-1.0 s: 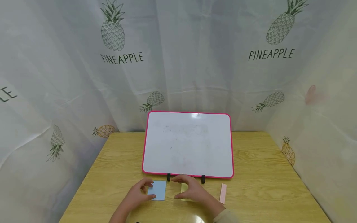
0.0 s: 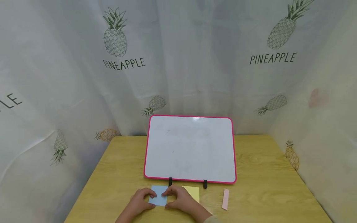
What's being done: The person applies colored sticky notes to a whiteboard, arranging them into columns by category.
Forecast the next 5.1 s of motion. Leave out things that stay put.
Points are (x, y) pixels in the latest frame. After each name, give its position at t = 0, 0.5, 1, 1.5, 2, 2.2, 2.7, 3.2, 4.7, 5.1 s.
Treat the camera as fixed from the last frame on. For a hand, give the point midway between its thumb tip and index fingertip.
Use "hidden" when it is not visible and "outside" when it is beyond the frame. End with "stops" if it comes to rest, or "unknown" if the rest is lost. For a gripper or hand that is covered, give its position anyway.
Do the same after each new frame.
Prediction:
light blue sticky note: (160, 195) (159, 195) (160, 193) (160, 193) (158, 191) (159, 190) (158, 189) (159, 186) (161, 182) (161, 181)
left hand: (156, 205) (156, 204) (155, 199) (156, 199) (155, 199) (155, 198) (154, 197) (153, 195) (154, 199) (154, 199)
right hand: (163, 204) (163, 204) (163, 206) (162, 206) (164, 201) (164, 200) (165, 196) (165, 191) (166, 182) (166, 181)

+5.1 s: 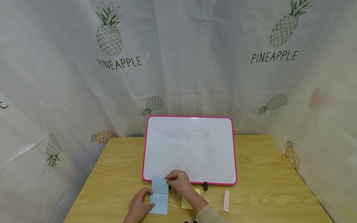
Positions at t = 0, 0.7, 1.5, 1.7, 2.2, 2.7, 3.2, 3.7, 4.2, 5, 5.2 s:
light blue sticky note: (160, 185) (162, 175) (164, 160) (162, 154) (160, 144) (161, 129) (158, 126) (157, 125) (159, 126) stops
left hand: (153, 203) (153, 202) (153, 184) (150, 174) (150, 156) (148, 138) (150, 133) (150, 130) (154, 128) stops
right hand: (165, 184) (168, 174) (171, 156) (170, 152) (168, 145) (166, 136) (163, 132) (162, 131) (162, 132) (158, 131) (157, 131)

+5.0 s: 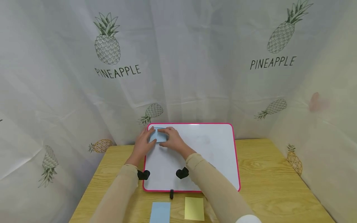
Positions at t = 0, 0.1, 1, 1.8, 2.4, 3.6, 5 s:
left hand: (155, 136) (155, 136) (155, 136) (154, 137) (151, 147) (152, 184) (161, 220)
right hand: (158, 138) (157, 138) (163, 136) (166, 139) (164, 149) (166, 182) (164, 217)

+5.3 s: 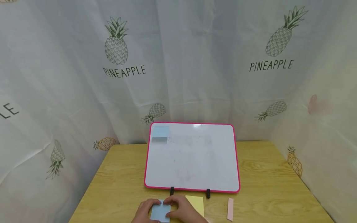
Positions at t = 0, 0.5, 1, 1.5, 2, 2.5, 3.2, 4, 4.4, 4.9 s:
light blue sticky note: (161, 211) (160, 210) (161, 208) (160, 207) (160, 205) (161, 205) (161, 202) (163, 197) (163, 195) (164, 194)
left hand: (161, 217) (161, 216) (161, 211) (161, 211) (161, 214) (160, 213) (158, 209) stops
right hand: (164, 213) (164, 213) (164, 214) (166, 212) (168, 209) (168, 207) (167, 204) (168, 198) (169, 197) (170, 194)

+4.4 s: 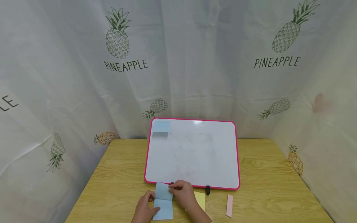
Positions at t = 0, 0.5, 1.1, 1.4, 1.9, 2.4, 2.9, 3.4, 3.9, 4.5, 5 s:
light blue sticky note: (163, 191) (164, 190) (164, 188) (165, 187) (166, 186) (168, 178) (167, 168) (160, 150) (158, 141) stops
left hand: (157, 207) (157, 207) (159, 206) (160, 205) (160, 205) (160, 205) (155, 198) (148, 167) (149, 150) (155, 142) (156, 143)
right hand: (169, 193) (170, 190) (171, 189) (172, 188) (173, 186) (175, 179) (173, 167) (168, 152) (163, 147) stops

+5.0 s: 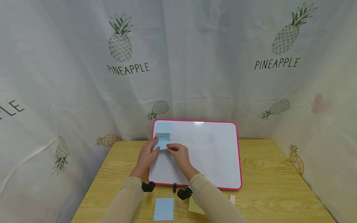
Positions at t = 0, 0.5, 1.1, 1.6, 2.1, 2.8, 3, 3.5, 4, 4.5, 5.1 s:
left hand: (159, 145) (159, 146) (159, 147) (158, 147) (159, 148) (158, 152) (157, 155) (157, 166) (157, 183) (162, 199) (166, 215)
right hand: (166, 149) (165, 147) (162, 146) (166, 145) (169, 145) (167, 150) (166, 153) (166, 166) (167, 183) (168, 198) (167, 212)

